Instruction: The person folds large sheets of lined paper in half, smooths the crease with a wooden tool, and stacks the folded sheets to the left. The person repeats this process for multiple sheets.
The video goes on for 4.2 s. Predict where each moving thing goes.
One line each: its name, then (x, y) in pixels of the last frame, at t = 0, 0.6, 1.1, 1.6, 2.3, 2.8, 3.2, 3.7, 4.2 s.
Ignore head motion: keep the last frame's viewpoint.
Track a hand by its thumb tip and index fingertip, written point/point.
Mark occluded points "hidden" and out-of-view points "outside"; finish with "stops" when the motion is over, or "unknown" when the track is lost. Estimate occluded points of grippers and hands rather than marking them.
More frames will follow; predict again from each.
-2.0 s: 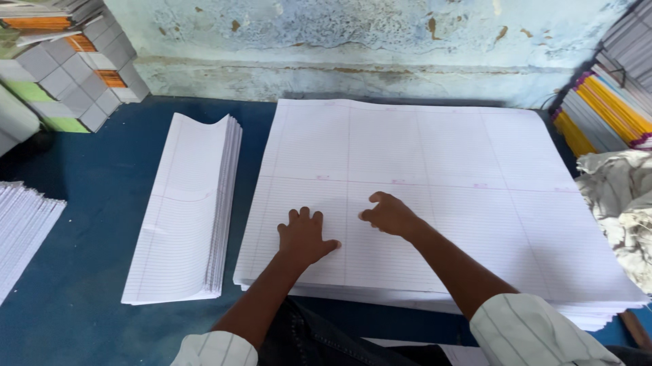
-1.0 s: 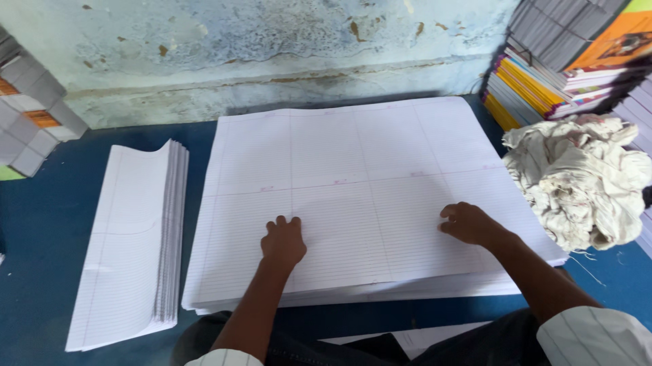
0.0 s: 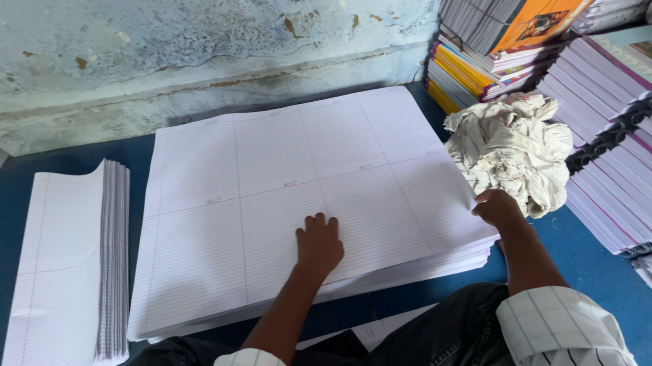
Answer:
left hand: (334, 241)/(330, 224) (365, 243)/(359, 230) (379, 243)/(371, 226) (405, 245)/(399, 237) (444, 237)/(437, 222) (456, 206)/(440, 205) (441, 192)/(436, 194) (426, 176)/(425, 184) (420, 160)/(420, 173)
right hand: (474, 213)/(477, 201) (486, 218)/(494, 212) (491, 213)/(501, 209) (497, 214)/(498, 211) (495, 220)/(500, 209) (505, 229)/(507, 245) (496, 232)/(507, 239) (488, 248)/(491, 244) (492, 245)/(486, 239)

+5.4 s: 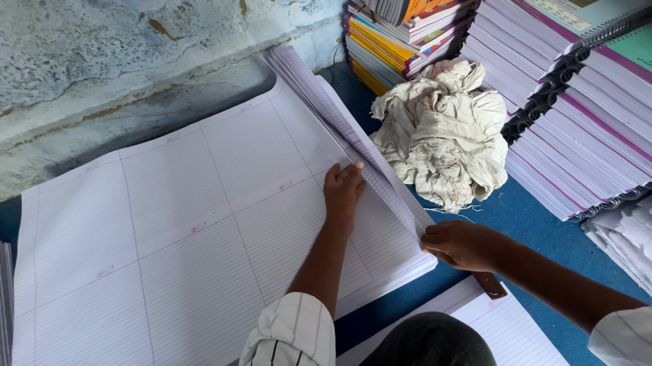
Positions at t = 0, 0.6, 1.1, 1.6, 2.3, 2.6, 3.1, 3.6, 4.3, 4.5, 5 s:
left hand: (361, 164)/(339, 167) (364, 167)/(339, 166) (367, 182)/(333, 152) (370, 168)/(355, 164) (367, 170)/(356, 164) (366, 170)/(358, 164) (365, 184)/(357, 161) (370, 170)/(358, 165) (366, 174)/(366, 184) (364, 174)/(363, 184) (354, 172)/(355, 181)
right hand: (429, 254)/(424, 250) (429, 255)/(426, 251) (426, 254)/(426, 250) (425, 255)/(424, 251) (424, 256)/(424, 252) (425, 256)/(425, 251) (423, 256)/(423, 252) (423, 256)/(425, 252) (428, 249)/(442, 249) (420, 228)/(430, 226) (393, 189)/(390, 185)

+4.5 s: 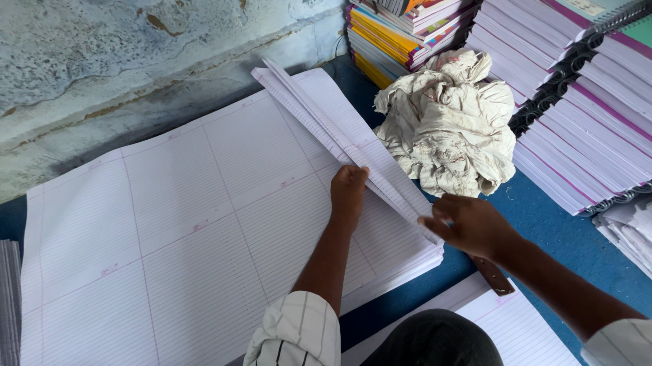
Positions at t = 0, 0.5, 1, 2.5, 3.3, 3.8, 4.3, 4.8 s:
bunch of large lined paper sheets: (235, 211) (237, 211) (233, 213) (228, 220) (249, 217) (242, 217) (220, 225) (194, 239)
left hand: (368, 168)/(366, 178) (357, 167)/(359, 176) (358, 164)/(361, 162) (303, 155)/(303, 166) (224, 207)/(225, 215) (173, 236)/(174, 244) (143, 257)/(142, 264) (113, 274)/(110, 280)
right hand: (424, 222)/(435, 221) (397, 183)/(394, 179) (359, 149)/(362, 161) (306, 184)/(324, 186) (263, 215)/(276, 201) (259, 223)/(272, 190) (234, 234)/(250, 192) (218, 244)/(231, 200)

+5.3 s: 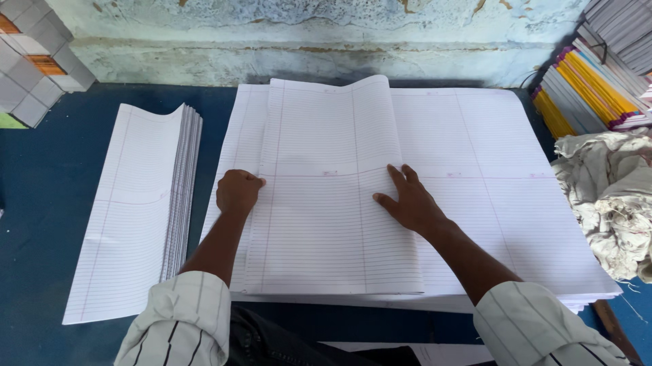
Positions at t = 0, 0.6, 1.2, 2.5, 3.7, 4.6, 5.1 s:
bunch of large lined paper sheets: (341, 185) (324, 182) (312, 180) (305, 179) (302, 182) (305, 181) (309, 183)
left hand: (265, 181)/(258, 186) (245, 178)/(239, 184) (232, 176)/(225, 180) (223, 176)/(216, 179) (219, 179)/(219, 180) (230, 179)/(233, 173) (284, 190)/(278, 157)
right hand: (376, 196)/(394, 167) (364, 193)/(384, 165) (354, 190)/(373, 163) (371, 168)/(384, 155) (363, 184)/(377, 157) (356, 185)/(369, 158) (360, 187)/(374, 161)

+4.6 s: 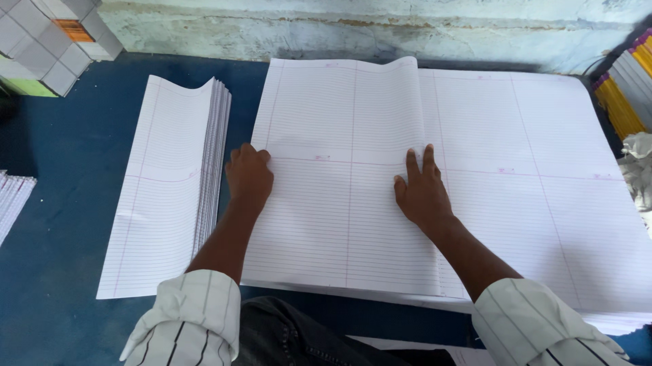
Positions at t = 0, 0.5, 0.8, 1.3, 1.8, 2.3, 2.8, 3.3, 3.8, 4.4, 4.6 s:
left hand: (263, 164)/(266, 157) (319, 179)/(314, 144) (320, 181)/(336, 162) (350, 209)/(335, 162) (344, 208)/(363, 170) (344, 209)/(360, 174) (345, 208)/(359, 175) (345, 206)/(357, 173) (346, 206)/(356, 173) (359, 213)/(358, 172) (359, 215)/(359, 171)
right hand: (397, 178)/(413, 150) (401, 181)/(418, 153) (402, 180)/(419, 152) (446, 180)/(451, 159) (553, 220)/(551, 211) outside outside (645, 344)/outside outside outside (625, 220)/(628, 205)

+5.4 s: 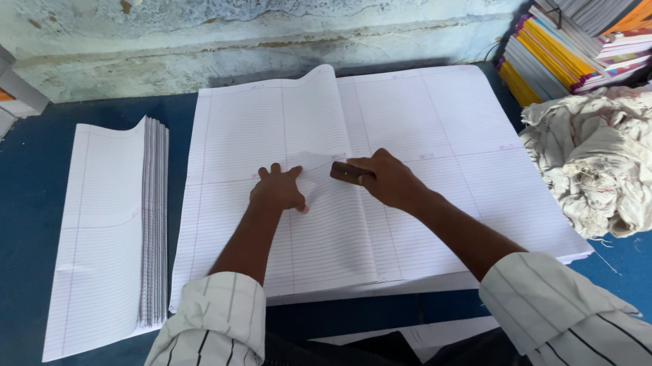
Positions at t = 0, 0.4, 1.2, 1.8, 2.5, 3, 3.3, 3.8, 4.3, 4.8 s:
flat brown wooden creasing tool: (362, 177) (358, 196) (361, 172) (355, 149) (350, 124) (348, 109) (347, 100) (343, 90) (340, 80) (337, 74)
right hand: (362, 178)/(351, 162) (366, 199)/(351, 183) (370, 177)/(358, 159) (363, 158)/(357, 140) (357, 133)/(354, 116) (354, 119)/(352, 102) (351, 110)/(350, 95) (347, 100)/(349, 84) (346, 89)/(347, 75) (343, 82)/(346, 67)

